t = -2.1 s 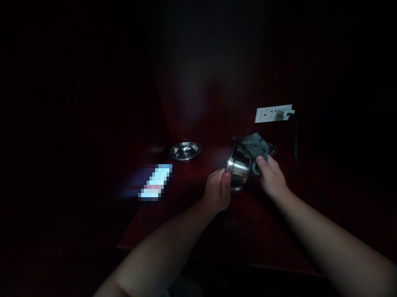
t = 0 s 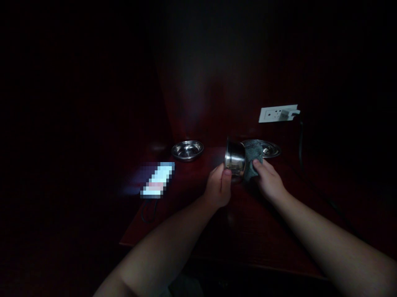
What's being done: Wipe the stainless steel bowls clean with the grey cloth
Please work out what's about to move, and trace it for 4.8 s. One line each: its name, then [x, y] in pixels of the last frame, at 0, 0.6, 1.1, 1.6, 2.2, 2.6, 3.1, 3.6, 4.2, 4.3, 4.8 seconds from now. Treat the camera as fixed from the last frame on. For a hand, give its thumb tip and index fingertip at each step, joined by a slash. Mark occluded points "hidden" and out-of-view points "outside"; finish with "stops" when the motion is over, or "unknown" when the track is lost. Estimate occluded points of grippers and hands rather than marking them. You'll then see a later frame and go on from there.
deep stainless steel bowl: [236, 160] [234, 159] [231, 159] [230, 159] [234, 162] [241, 164] [235, 163] [228, 150] [221, 146] [218, 146] [228, 154]
grey cloth: [252, 159] [250, 159] [248, 162] [247, 162] [251, 160] [256, 157] [255, 160] [244, 169] [246, 163] [247, 163] [240, 159]
left hand: [229, 171]/[241, 169] [229, 170]/[241, 167] [228, 168]/[238, 164] [226, 167]/[237, 166] [226, 168]/[236, 173] [232, 172]/[239, 182] [222, 169]/[238, 171] [221, 163]/[234, 160] [238, 169]/[242, 162] [238, 169]/[241, 162] [235, 170]/[241, 175]
right hand: [253, 160]/[246, 157] [251, 160]/[245, 161] [249, 163]/[241, 160] [249, 163]/[241, 158] [252, 161]/[244, 156] [257, 157]/[250, 153] [256, 156]/[252, 155] [250, 162]/[245, 164] [250, 162]/[242, 161] [251, 164]/[241, 161] [242, 180]/[236, 154]

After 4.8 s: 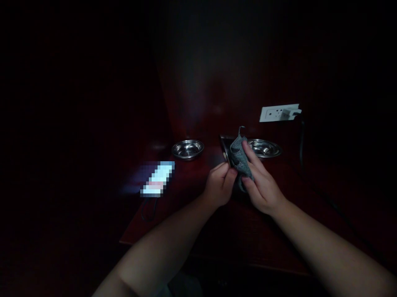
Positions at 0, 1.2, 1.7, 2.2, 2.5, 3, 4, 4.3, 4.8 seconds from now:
deep stainless steel bowl: [228, 153] [238, 163] [240, 164] [241, 165] [241, 165] [241, 165] [242, 166] [240, 164] [225, 159]
grey cloth: [240, 158] [259, 156] [259, 154] [258, 153] [258, 153] [258, 153] [258, 153] [257, 154] [243, 162]
left hand: [235, 169]/[241, 175] [222, 163]/[228, 176] [226, 165]/[237, 174] [228, 166]/[242, 173] [229, 168]/[242, 175] [229, 168]/[241, 176] [229, 169]/[241, 178] [228, 168]/[239, 178] [214, 161]/[227, 161]
right hand: [242, 179]/[236, 153] [257, 158]/[250, 156] [260, 157]/[253, 154] [259, 157]/[252, 155] [258, 156]/[251, 155] [258, 156]/[251, 156] [259, 156]/[251, 156] [254, 165]/[250, 149] [241, 177]/[237, 153]

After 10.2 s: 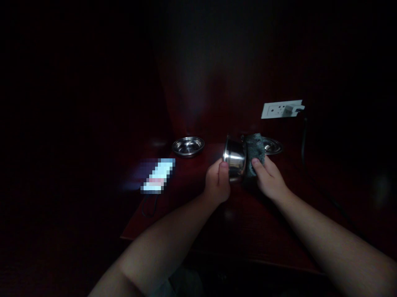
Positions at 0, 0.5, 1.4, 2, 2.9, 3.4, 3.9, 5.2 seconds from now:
deep stainless steel bowl: [234, 158] [234, 158] [235, 158] [235, 157] [233, 158] [235, 161] [234, 167] [240, 168]
left hand: [225, 163]/[238, 164] [225, 163]/[238, 165] [225, 163]/[239, 165] [225, 163]/[238, 164] [221, 159]/[233, 165] [212, 154]/[224, 165] [207, 156]/[217, 157] [218, 154]/[230, 164]
right hand: [253, 160]/[245, 156] [253, 161]/[246, 155] [253, 160]/[246, 155] [253, 160]/[246, 155] [246, 168]/[247, 144] [258, 156]/[251, 150] [254, 157]/[248, 150] [255, 163]/[251, 143]

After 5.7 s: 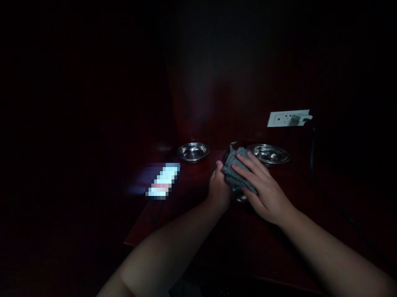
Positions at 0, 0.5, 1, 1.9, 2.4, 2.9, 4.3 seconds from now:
deep stainless steel bowl: [239, 176] [226, 166] [241, 173] [250, 173] [246, 171] [247, 167] [240, 168]
grey cloth: [238, 168] [242, 165] [264, 163] [268, 158] [263, 162] [270, 171] [280, 169]
nested stainless steel bowls: [269, 154] [269, 154] [269, 154] [269, 154] [269, 154] [269, 154] [279, 151]
left hand: [219, 161]/[233, 162] [206, 158]/[219, 152] [214, 158]/[223, 163] [236, 172]/[246, 184] [235, 171]/[246, 183] [245, 178]/[241, 182] [242, 187]/[245, 184]
right hand: [243, 188]/[233, 166] [244, 183]/[238, 161] [264, 167]/[261, 152] [267, 165]/[259, 161] [261, 170]/[257, 154] [281, 160]/[270, 165] [279, 157]/[279, 158]

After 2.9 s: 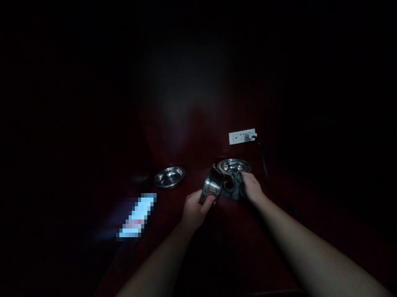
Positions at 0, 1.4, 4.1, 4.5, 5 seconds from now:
deep stainless steel bowl: [214, 186] [213, 187] [230, 173] [230, 172] [230, 168]
grey cloth: [234, 185] [247, 180] hidden [242, 186] [240, 188]
left hand: [213, 196]/[212, 200] [216, 204]/[218, 200] [231, 183]/[212, 168] [230, 181]/[213, 167] [225, 177]/[217, 167]
right hand: [240, 174]/[234, 180] [244, 170]/[244, 171] unknown

